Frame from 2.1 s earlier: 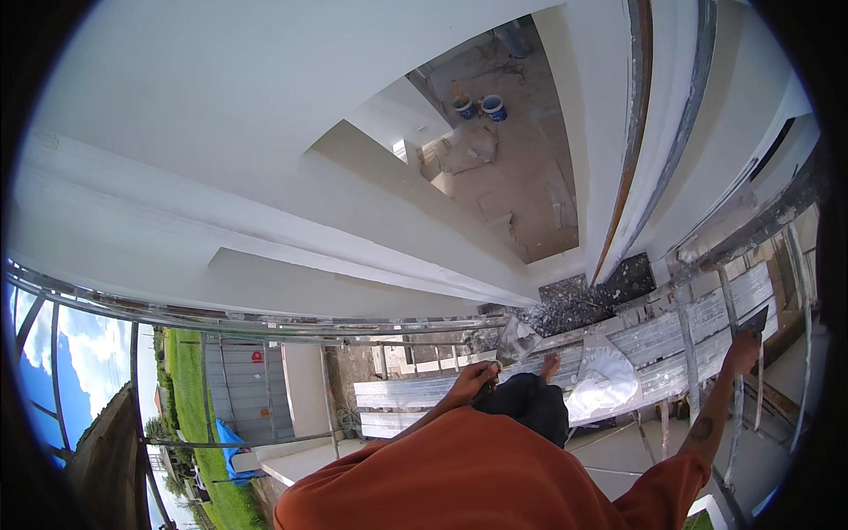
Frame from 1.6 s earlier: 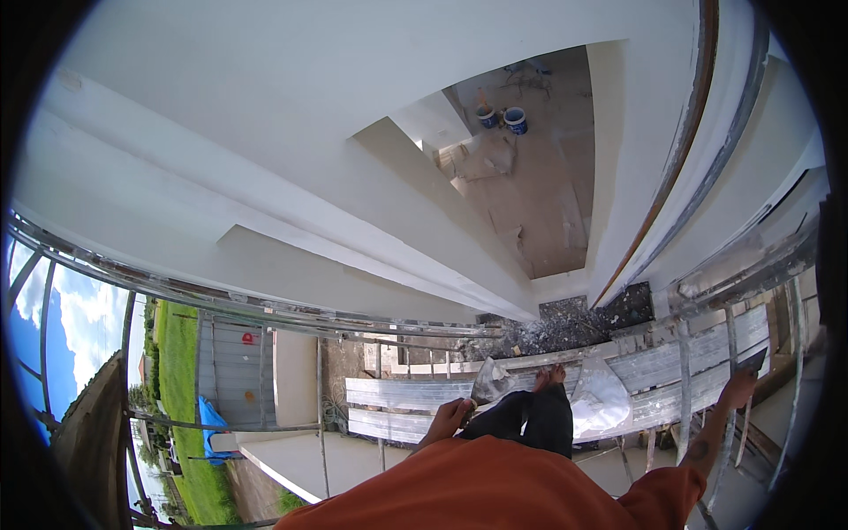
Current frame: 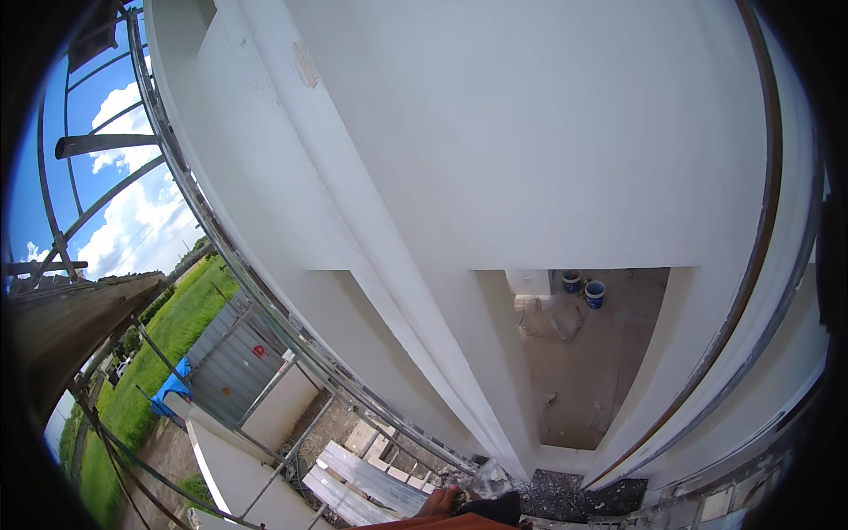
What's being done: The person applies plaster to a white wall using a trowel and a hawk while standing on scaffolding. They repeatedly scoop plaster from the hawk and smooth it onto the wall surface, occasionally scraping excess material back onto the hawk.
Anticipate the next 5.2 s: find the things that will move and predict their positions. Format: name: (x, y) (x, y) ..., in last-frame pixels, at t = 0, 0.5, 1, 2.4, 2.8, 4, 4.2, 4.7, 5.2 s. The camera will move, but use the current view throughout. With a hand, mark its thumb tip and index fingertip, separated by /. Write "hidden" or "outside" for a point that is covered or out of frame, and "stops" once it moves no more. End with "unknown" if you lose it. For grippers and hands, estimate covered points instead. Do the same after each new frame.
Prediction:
flat rectangular metal scraper plate: hidden hidden (699, 481) (465, 422) (470, 423) (453, 395) (451, 392) (442, 441) (448, 430)
black-handled putty knife: (482, 485) (465, 472) (409, 461) (383, 434) (404, 443) (385, 441) (383, 440) (342, 407) (358, 413)
left hand: (459, 505)/(457, 488) (437, 475)/(447, 481) (392, 473)/(406, 483) (377, 453)/(374, 442) (390, 449)/(394, 443) (367, 453)/(370, 438) (362, 458)/(364, 446) (342, 421)/(345, 423) (354, 419)/(356, 429)

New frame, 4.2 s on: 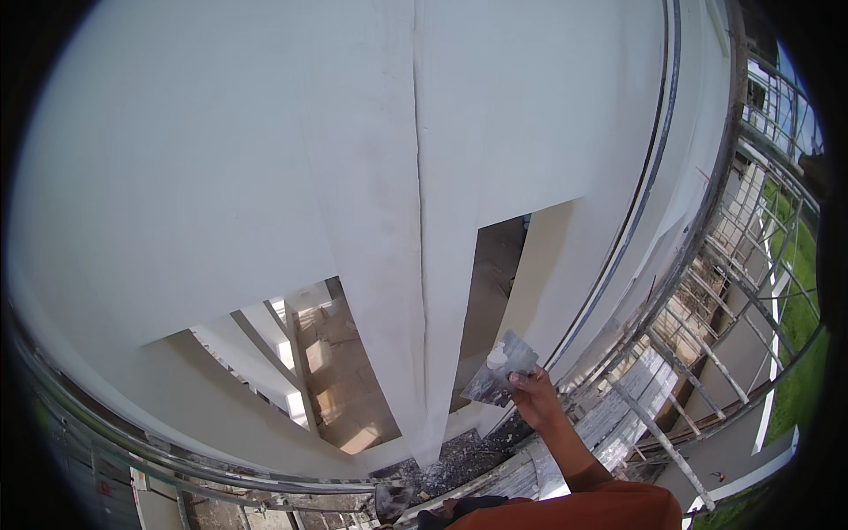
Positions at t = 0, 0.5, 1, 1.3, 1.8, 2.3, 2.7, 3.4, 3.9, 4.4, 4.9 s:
flat rectangular metal scraper plate: (501, 370) (472, 443) (485, 422) (456, 421) (459, 403) (464, 346) (390, 196) (362, 145) (386, 272) (407, 371) (354, 120)
black-handled putty knife: (390, 507) (330, 514) (353, 504) (317, 514) (278, 500) (280, 497) (292, 501) stops
left hand: outside/(380, 529) (353, 527)/(350, 527) (360, 513)/(369, 520) (321, 527)/outside (280, 512)/(294, 523) (279, 508)/(292, 518) (300, 518)/(302, 513) (298, 517)/(300, 513) (299, 517)/(303, 512) (302, 516)/(306, 514) (302, 515)/(301, 509)
right hand: (514, 379)/(512, 359) (482, 443)/(480, 432) (499, 427)/(498, 411) (469, 429)/(467, 418) (465, 413)/(470, 400) (460, 357)/(474, 338) (408, 216)/(393, 190) (388, 166)/(341, 131) (392, 282)/(374, 264) (415, 387)/(402, 370) (399, 154)/(337, 110)

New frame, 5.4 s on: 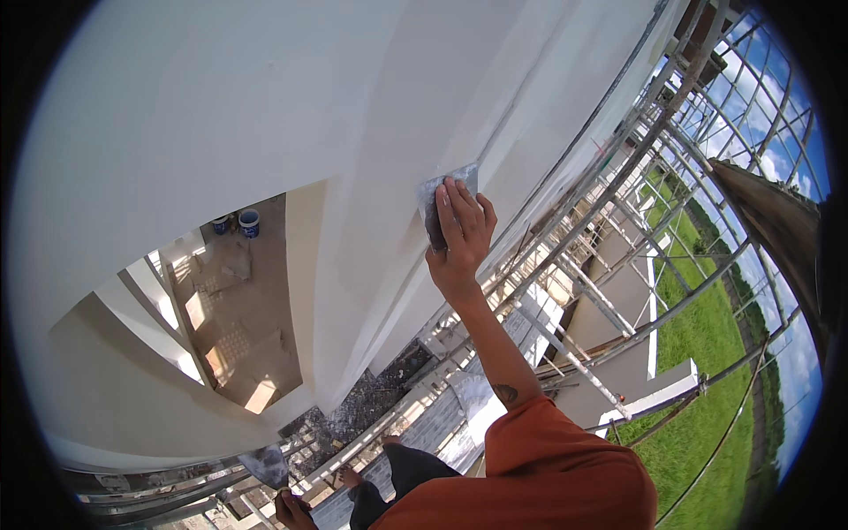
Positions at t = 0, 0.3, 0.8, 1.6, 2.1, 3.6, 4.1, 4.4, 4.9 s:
flat rectangular metal scraper plate: (447, 199) (407, 274) (432, 366) (524, 47) (414, 259) (399, 393) (334, 342) (316, 319) (276, 254)
black-handled putty knife: (276, 478) (283, 473) (391, 393) (366, 416) (347, 415) (388, 407) (434, 357) (435, 360) (421, 360)
left hand: (294, 498)/(288, 489) (296, 489)/(300, 487) (377, 417)/(392, 430) (358, 439)/(367, 451) (342, 438)/(352, 449) (400, 422)/(402, 422) (333, 350)/(282, 336) (332, 339)/(305, 325) (299, 290)/(271, 275)
right hand: (442, 222)/(441, 189) (409, 294)/(399, 270) (427, 379)/(417, 351) (526, 94)/(533, 37) (418, 277)/(410, 248) (412, 416)/(402, 429) (456, 372)/(445, 394) (456, 372)/(448, 395) (447, 373)/(440, 395)

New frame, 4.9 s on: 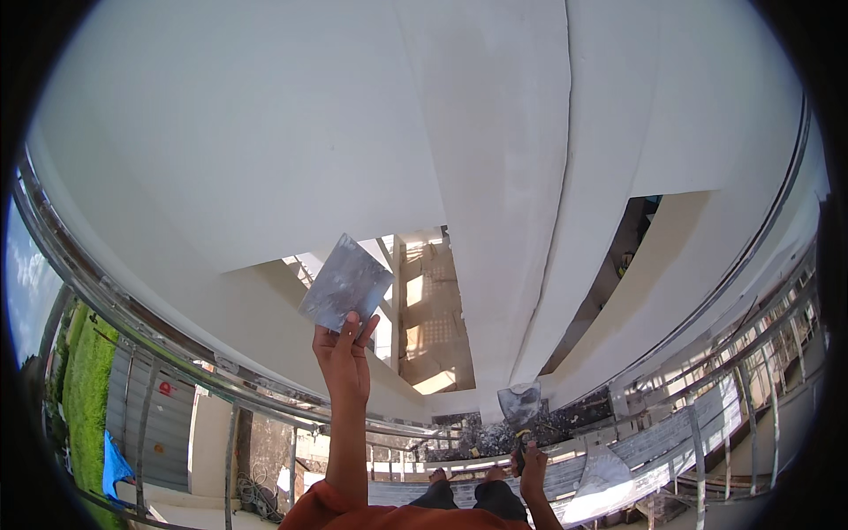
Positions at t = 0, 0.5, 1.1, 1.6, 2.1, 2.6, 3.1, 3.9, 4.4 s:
flat rectangular metal scraper plate: (346, 286) (387, 114) (432, 200) (446, 241) (456, 279) (409, 383) (425, 396) (456, 316) (467, 334)
black-handled putty knife: (519, 419) (519, 421) (517, 424) (515, 427) (521, 428) (484, 422) (478, 430) (538, 432) (536, 434)
left hand: (349, 315)/(342, 298) (378, 168)/(359, 124) (427, 239)/(423, 197) (444, 274)/(439, 235) (450, 312)/(454, 273) (407, 404)/(409, 400) (406, 425)/(416, 395) (452, 343)/(453, 313) (461, 365)/(466, 337)

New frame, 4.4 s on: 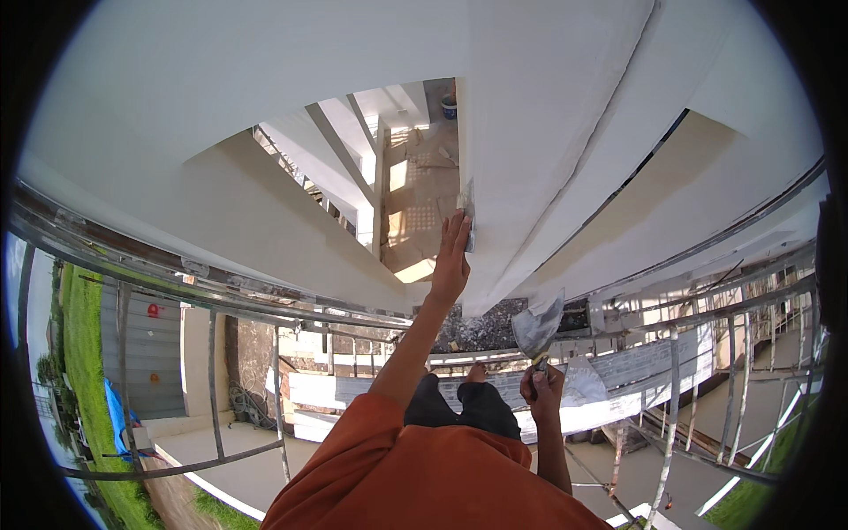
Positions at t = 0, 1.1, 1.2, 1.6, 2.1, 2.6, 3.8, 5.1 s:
flat rectangular metal scraper plate: (466, 215) (348, 294) (352, 319) (381, 318) (400, 347) (377, 347) (440, 354) (439, 367)
black-handled putty knife: (538, 341) (439, 332) (411, 328) (456, 352) (468, 363) (446, 337) outside (493, 396)
left hand: (457, 252)/(466, 218) (333, 305)/(330, 292) (334, 320)/(331, 303) (368, 309)/(370, 298) (386, 324)/(402, 332) (354, 325)/(374, 329) (430, 348)/(446, 342) (426, 345)/(443, 345)
right hand: (537, 373)/(527, 382) (441, 365)/(435, 377) (426, 363)/(424, 373) (447, 382)/(451, 382) (455, 392)/(460, 385) (468, 354)/(469, 348) outside (481, 421)/(484, 427)

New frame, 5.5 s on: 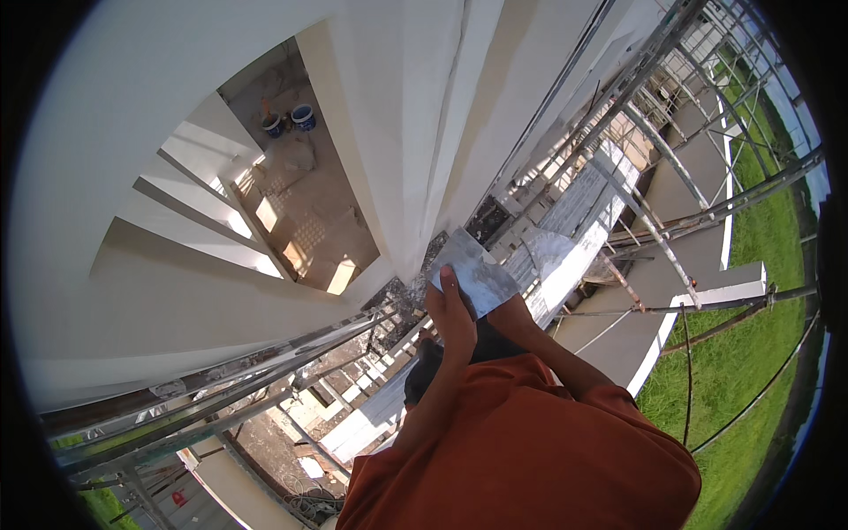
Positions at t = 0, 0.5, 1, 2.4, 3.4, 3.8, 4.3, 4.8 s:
flat rectangular metal scraper plate: (472, 272) (440, 283) (352, 305) (465, 263) (396, 270) (459, 269) hidden hidden
black-handled putty knife: (489, 265) (455, 247) (678, 356) hidden (587, 251) (620, 373) hidden hidden
left hand: (435, 271)/(448, 269) (435, 287)/(432, 262) (334, 299)/(324, 292) (435, 264)/(443, 254) (386, 278)/(381, 272) (443, 271)/(437, 267) (488, 234)/(491, 237) (493, 230)/(479, 222)
right hand: (483, 299)/(486, 288) (495, 267)/(486, 242) (668, 352)/(668, 358) (487, 295)/(488, 284) (616, 268)/(626, 256) (606, 375)/(605, 382) (527, 250)/(539, 249) (459, 221)/(477, 214)

